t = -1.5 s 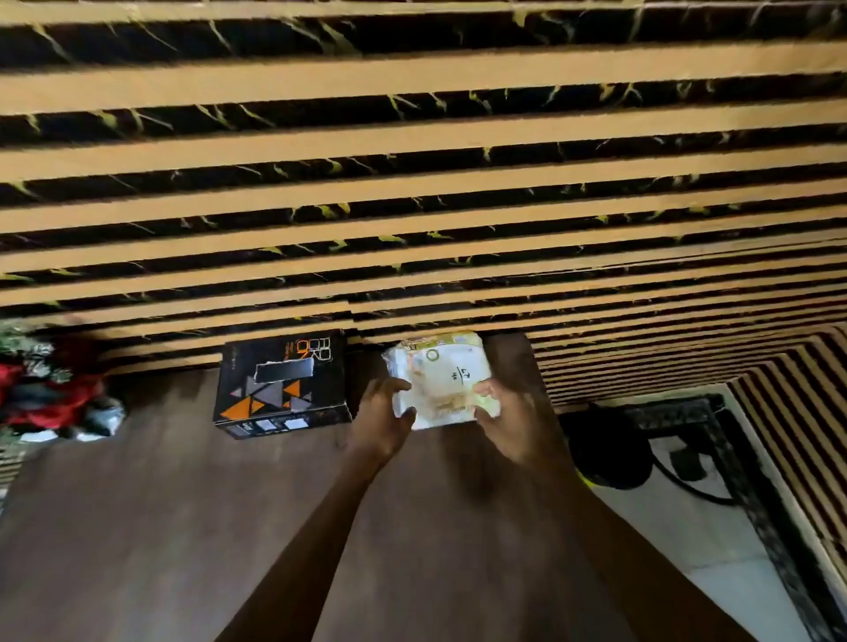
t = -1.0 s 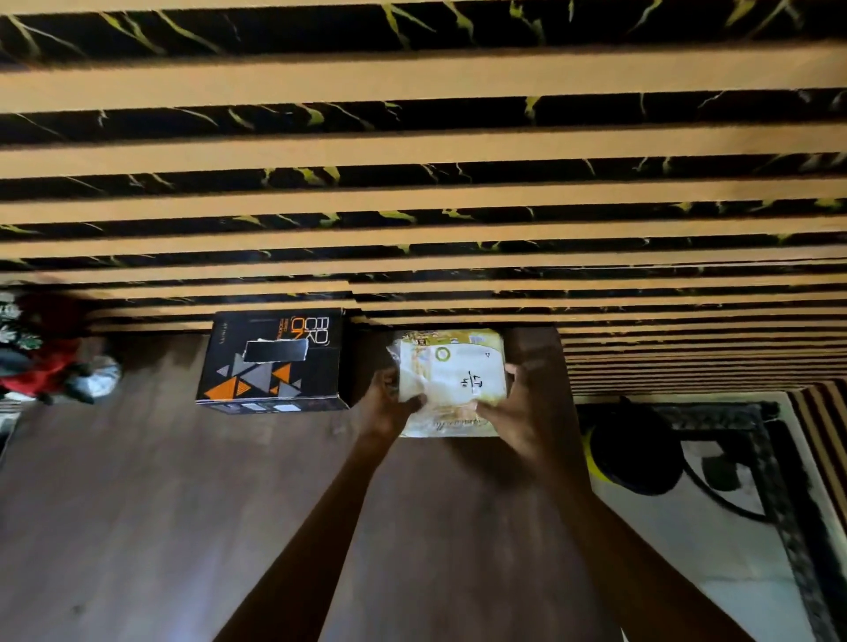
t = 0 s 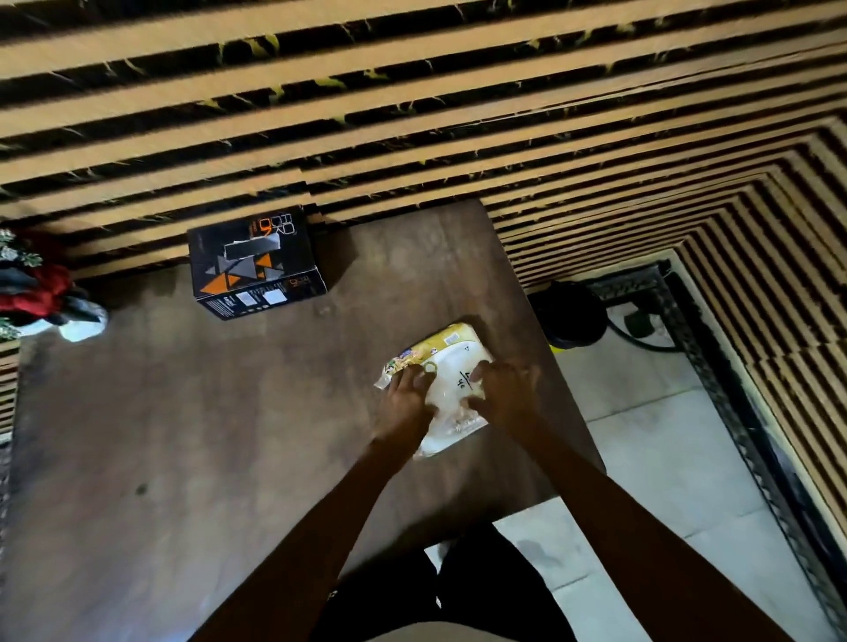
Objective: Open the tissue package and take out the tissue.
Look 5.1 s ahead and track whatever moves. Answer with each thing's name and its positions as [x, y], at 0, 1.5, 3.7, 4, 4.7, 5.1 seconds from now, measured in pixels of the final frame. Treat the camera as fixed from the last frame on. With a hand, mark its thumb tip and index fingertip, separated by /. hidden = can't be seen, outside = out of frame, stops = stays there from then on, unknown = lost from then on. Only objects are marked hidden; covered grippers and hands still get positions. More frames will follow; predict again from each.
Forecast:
clear and yellow plastic tissue package: [445, 384] [462, 398] [472, 399] [471, 403] [471, 354] [427, 364]
stack of white tissues: [447, 383] [447, 381] [450, 394] [452, 398] [537, 368] [565, 352]
left hand: [434, 410]/[431, 370] [459, 442]/[465, 443] [413, 368]/[430, 387] [419, 379]/[433, 382] [406, 359]/[418, 373] [365, 379]/[352, 380]
right hand: [463, 398]/[474, 380] [506, 445]/[504, 443] unknown

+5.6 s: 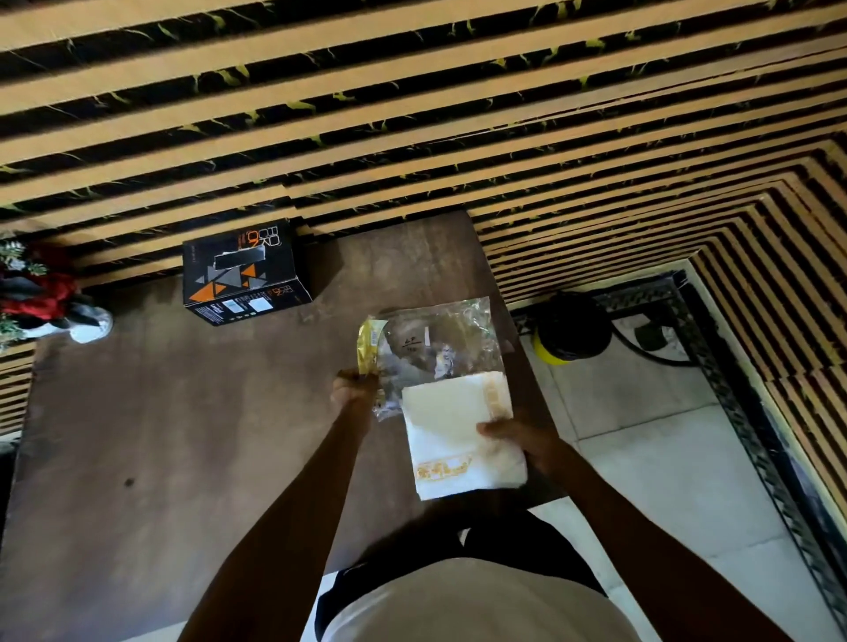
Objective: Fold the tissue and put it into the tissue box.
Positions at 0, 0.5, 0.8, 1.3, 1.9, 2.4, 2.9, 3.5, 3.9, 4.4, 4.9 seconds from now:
stack of white tissues: [462, 434] [444, 420] [473, 436] [473, 436] [473, 436] [473, 436] [473, 436] [473, 436] [473, 436] [473, 436] [466, 438]
black tissue box with orange triangles: [244, 273] [244, 273] [244, 273] [223, 265] [203, 353] [217, 447] [225, 442] [218, 439] [196, 446] [196, 448] [219, 454]
left hand: [379, 372]/[373, 377] [332, 372]/[315, 361] [304, 373]/[302, 363] [191, 292]/[179, 290] [175, 389]/[165, 375] [185, 491]/[163, 474] [263, 476]/[236, 390] [259, 479]/[233, 392] [245, 468]/[241, 397] [286, 481]/[287, 403] [317, 490]/[307, 398]
right hand: [475, 432]/[473, 429] [445, 368]/[464, 348] [387, 349]/[385, 347] [262, 270]/[294, 256] [254, 384]/[286, 347] [277, 477]/[299, 435] [301, 418]/[306, 408] [337, 409]/[331, 403] [330, 441]/[343, 432] [366, 413]/[370, 411] [476, 443]/[495, 427]

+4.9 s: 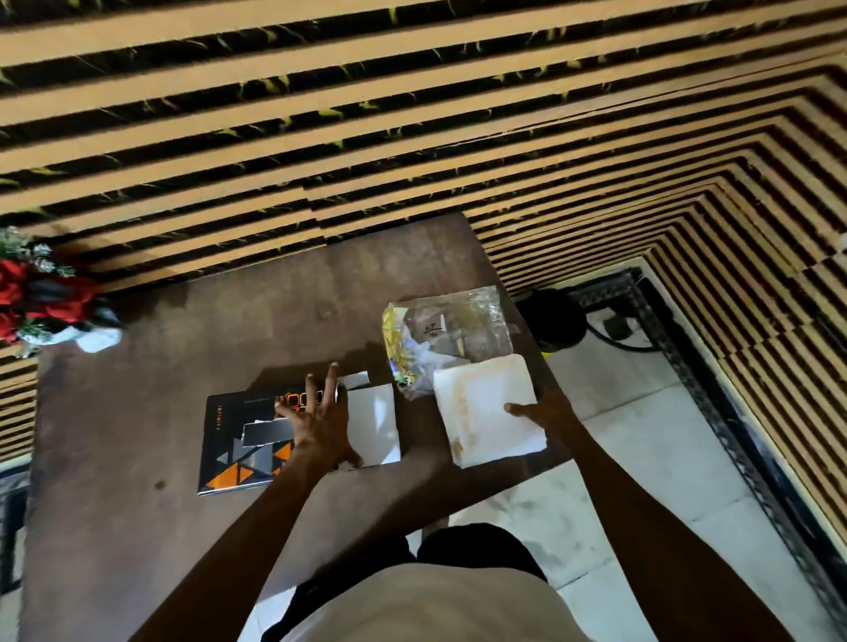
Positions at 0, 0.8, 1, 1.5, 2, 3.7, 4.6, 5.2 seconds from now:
stack of white tissues: [488, 410] [480, 414] [479, 414] [480, 414] [480, 410] [406, 429] [384, 418] [380, 418]
left hand: [363, 465]/[343, 382] [370, 469]/[343, 385] [370, 469]/[341, 385] [430, 407]/[424, 391] [501, 449]/[491, 429] [358, 475]/[344, 374] [359, 451]/[351, 396] [353, 448]/[343, 386]
right hand: [504, 409]/[516, 396] [500, 395]/[493, 398] [538, 370]/[501, 387] [507, 388]/[497, 395] [523, 368]/[503, 393] [436, 423]/[435, 420] [405, 397]/[405, 393] [413, 411]/[406, 403]

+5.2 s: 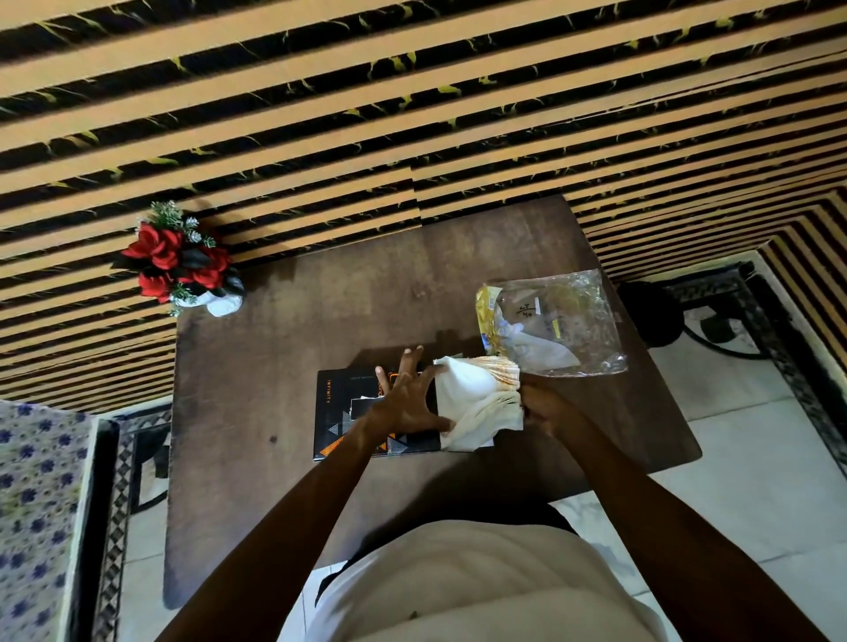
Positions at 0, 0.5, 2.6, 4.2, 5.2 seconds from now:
stack of white tissues: [474, 401] [463, 402] [460, 399] [440, 407] hidden
left hand: [452, 427]/[441, 365] [445, 434]/[434, 353] [446, 423]/[444, 355] [406, 459]/[413, 363] [459, 443]/[451, 355]
right hand: [511, 397]/[502, 388] [485, 402]/[477, 385] [445, 431]/[477, 374] [423, 427]/[422, 394] [481, 405]/[489, 406]

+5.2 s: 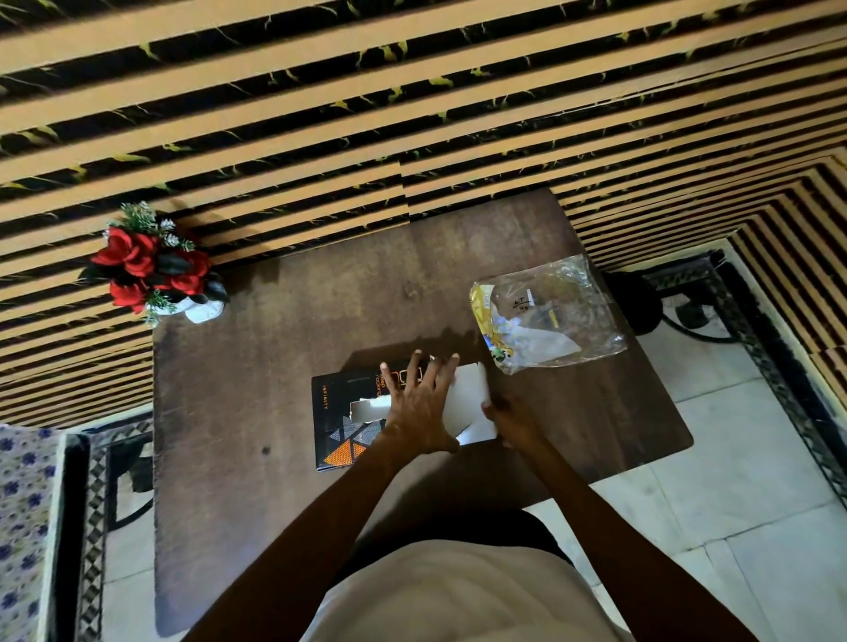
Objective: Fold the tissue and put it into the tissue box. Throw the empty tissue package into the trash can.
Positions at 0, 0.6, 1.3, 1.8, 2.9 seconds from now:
stack of white tissues: hidden hidden [362, 352] [352, 231] [372, 226]
black tissue box with orange triangles: [376, 414] [378, 415] [363, 359] [355, 239] [373, 238]
left hand: [463, 445]/[451, 356] [427, 401]/[420, 368] [325, 378]/[313, 352] [326, 260]/[311, 226] [541, 351]/[531, 334]
right hand: [482, 404]/[488, 405] [446, 413]/[454, 396] [407, 364]/[420, 337] [390, 252]/[401, 234] [581, 297]/[590, 311]

